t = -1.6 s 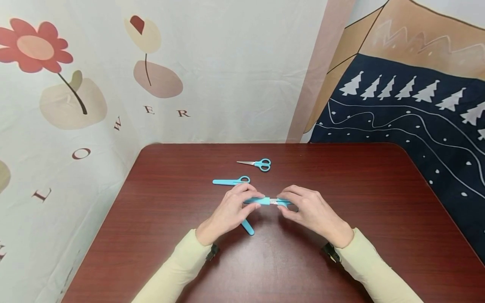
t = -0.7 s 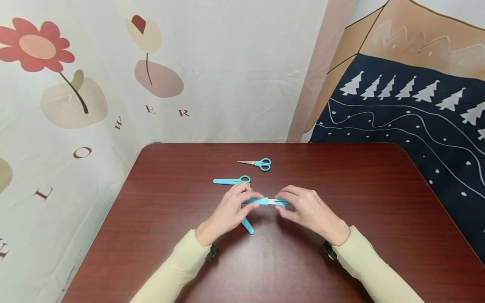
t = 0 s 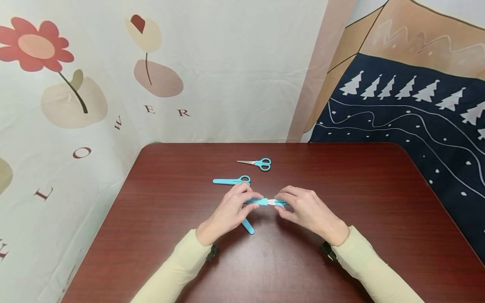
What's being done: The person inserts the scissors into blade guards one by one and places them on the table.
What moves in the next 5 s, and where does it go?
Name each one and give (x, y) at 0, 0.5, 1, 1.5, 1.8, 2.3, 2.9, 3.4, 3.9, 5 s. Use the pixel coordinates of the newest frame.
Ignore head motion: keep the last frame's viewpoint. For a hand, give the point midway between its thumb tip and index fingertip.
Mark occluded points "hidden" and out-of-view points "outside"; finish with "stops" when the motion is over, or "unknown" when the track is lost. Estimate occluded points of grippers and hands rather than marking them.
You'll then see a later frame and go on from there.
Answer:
light blue scissors: (280, 203) (279, 204) (278, 203) (277, 202) (276, 202) (276, 203) (275, 203) (275, 204) (273, 205) (255, 202)
light blue blade guard: (258, 202) (260, 203) (259, 203) (259, 202) (259, 202) (260, 203) (259, 202) (258, 203) (256, 205) (237, 202)
left hand: (254, 204) (256, 205) (256, 204) (253, 205) (254, 205) (255, 205) (254, 205) (254, 206) (252, 209) (232, 205)

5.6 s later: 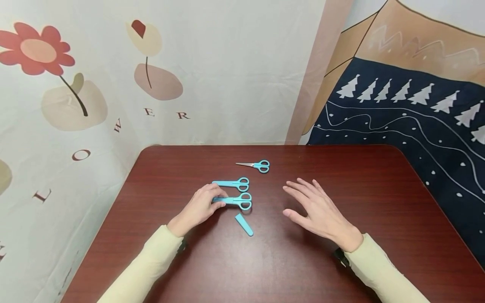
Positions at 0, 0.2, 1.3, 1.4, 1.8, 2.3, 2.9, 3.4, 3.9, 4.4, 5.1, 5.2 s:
light blue scissors: (257, 166) (257, 166) (257, 166) (257, 166) (257, 166) (257, 166) (257, 166) (257, 166) (253, 166) (258, 168) (275, 178) (279, 180)
left hand: (219, 203) (218, 202) (216, 203) (216, 203) (216, 203) (218, 198) (205, 192) (198, 198) (196, 204) unknown

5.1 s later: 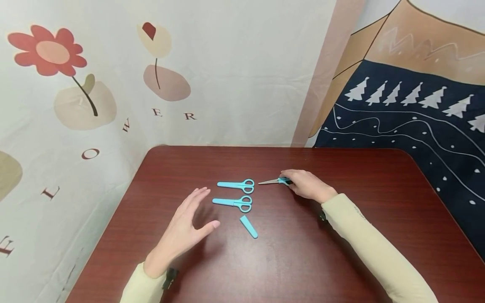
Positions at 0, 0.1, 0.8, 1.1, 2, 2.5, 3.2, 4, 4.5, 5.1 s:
light blue scissors: (281, 180) (285, 182) (292, 185) (294, 186) (305, 193) (307, 195) (311, 197) (312, 199) (309, 200) (305, 204)
light blue blade guard: (249, 226) (249, 226) (249, 226) (249, 226) (249, 226) (249, 229) (250, 226) (252, 227) (255, 225) (251, 210)
right hand: (279, 180) (282, 182) (284, 187) (286, 188) (298, 197) (300, 198) (305, 200) (304, 202) (301, 204) (297, 207)

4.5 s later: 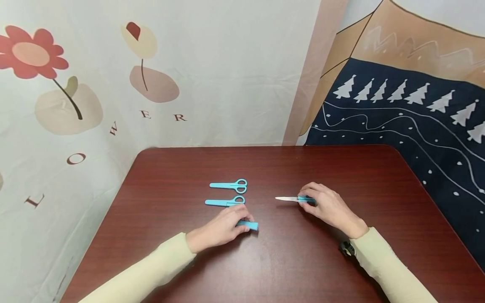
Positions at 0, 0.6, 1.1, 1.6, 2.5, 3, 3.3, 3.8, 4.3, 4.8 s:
light blue scissors: (301, 199) (297, 202) (292, 203) (285, 207) (282, 210) (280, 212) (279, 212) stops
light blue blade guard: (249, 225) (244, 210) (240, 209) (242, 211) (245, 211) (248, 212) (249, 213) stops
left hand: (245, 228) (242, 212) (237, 212) (239, 213) (243, 214) (246, 215) (247, 215) stops
right hand: (293, 202) (290, 205) (285, 206) (279, 210) (275, 215) (273, 215) (272, 216) (270, 216) stops

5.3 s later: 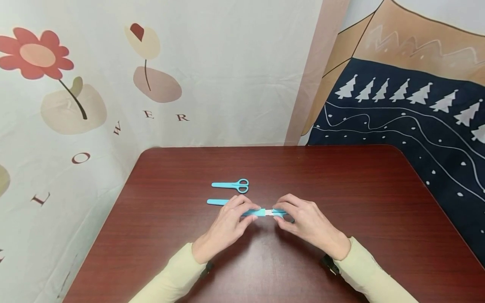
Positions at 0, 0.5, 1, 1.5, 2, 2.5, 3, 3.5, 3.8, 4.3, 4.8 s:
light blue scissors: (277, 212) (275, 212) (276, 213) (275, 214) (275, 215) (274, 214) (274, 215) (273, 216) (273, 215) (272, 219) (268, 221)
light blue blade guard: (255, 212) (256, 212) (256, 212) (257, 213) (257, 214) (258, 214) (257, 215) (259, 216) (259, 215) (256, 218) (251, 222)
left hand: (252, 215) (252, 215) (253, 215) (253, 215) (253, 216) (254, 217) (254, 217) (255, 218) (255, 217) (253, 222) (248, 224)
right hand: (268, 216) (267, 216) (267, 216) (266, 217) (266, 217) (265, 218) (264, 218) (263, 218) (263, 218) (261, 222) (255, 224)

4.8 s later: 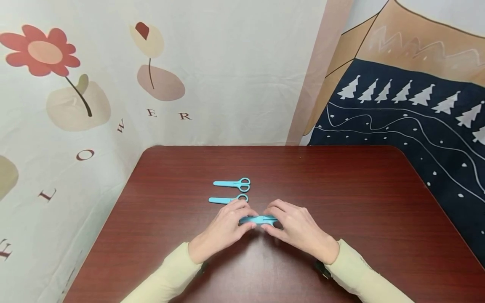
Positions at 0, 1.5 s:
light blue scissors: (270, 220) (237, 223)
light blue blade guard: (253, 220) (222, 220)
left hand: (250, 222) (217, 223)

